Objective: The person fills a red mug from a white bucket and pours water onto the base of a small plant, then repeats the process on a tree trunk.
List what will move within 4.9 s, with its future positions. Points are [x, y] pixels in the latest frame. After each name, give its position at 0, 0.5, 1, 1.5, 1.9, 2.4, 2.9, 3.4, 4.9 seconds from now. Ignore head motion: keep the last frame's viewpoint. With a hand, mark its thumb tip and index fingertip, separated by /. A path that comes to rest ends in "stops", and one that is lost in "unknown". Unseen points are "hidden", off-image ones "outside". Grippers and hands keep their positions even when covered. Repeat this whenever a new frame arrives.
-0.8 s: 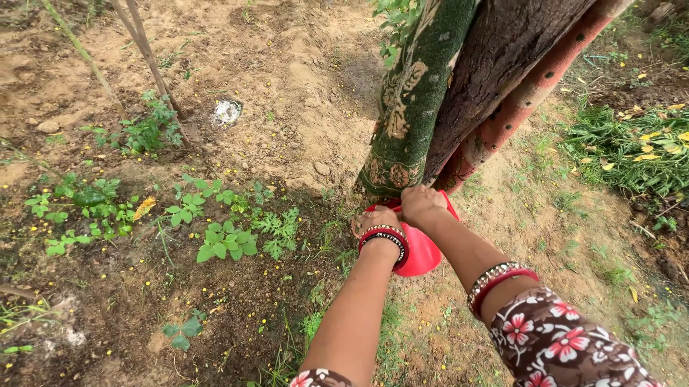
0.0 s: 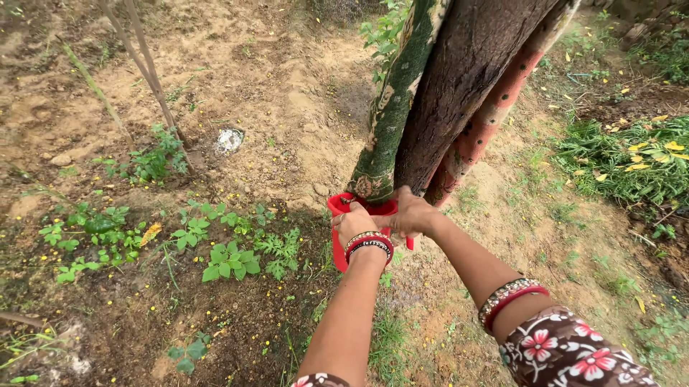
red plastic mug: [362, 231] [366, 235] [392, 242] [394, 240] [395, 237] [399, 237] [415, 235] [427, 232] [385, 224]
left hand: [365, 221]/[348, 207] [368, 220]/[339, 207] [372, 206]/[356, 208] [389, 200]/[384, 190] [391, 196]/[384, 198] [393, 195]/[387, 199] [413, 200]/[397, 196] [422, 194]/[405, 192] [400, 218]/[394, 216]
right hand: [367, 222]/[395, 201] [396, 199]/[412, 218] [379, 197]/[383, 209] [375, 189]/[397, 202] [375, 187]/[395, 197] [375, 185]/[396, 193] [383, 181]/[406, 183] [389, 179]/[415, 177] [382, 207]/[400, 207]

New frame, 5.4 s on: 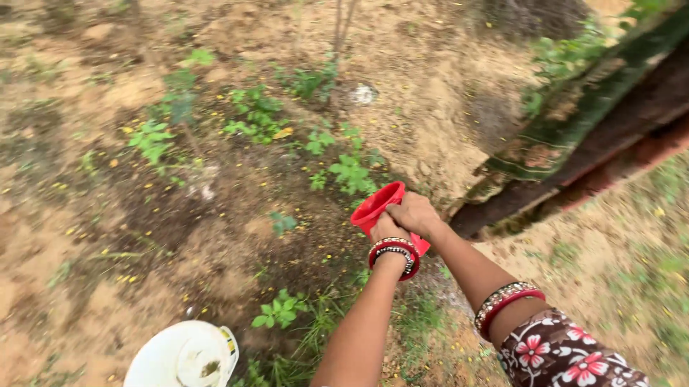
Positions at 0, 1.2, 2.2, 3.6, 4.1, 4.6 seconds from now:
red plastic mug: [388, 217] [232, 346] [252, 363] [241, 361] [284, 351] [329, 323]
white plastic bucket: [183, 359] [183, 359] [246, 358] [239, 363] [265, 357] [319, 361]
left hand: [403, 214]/[396, 214] [255, 349]/[254, 349] [279, 386]/outside [278, 374]/[271, 375] [307, 349]/[304, 353] [362, 322]/[359, 328]
right hand: [391, 206]/[404, 212] [244, 346]/[261, 335] [273, 376]/[275, 359] [280, 355]/[295, 348] [313, 350]/[321, 345] [374, 320]/[379, 320]

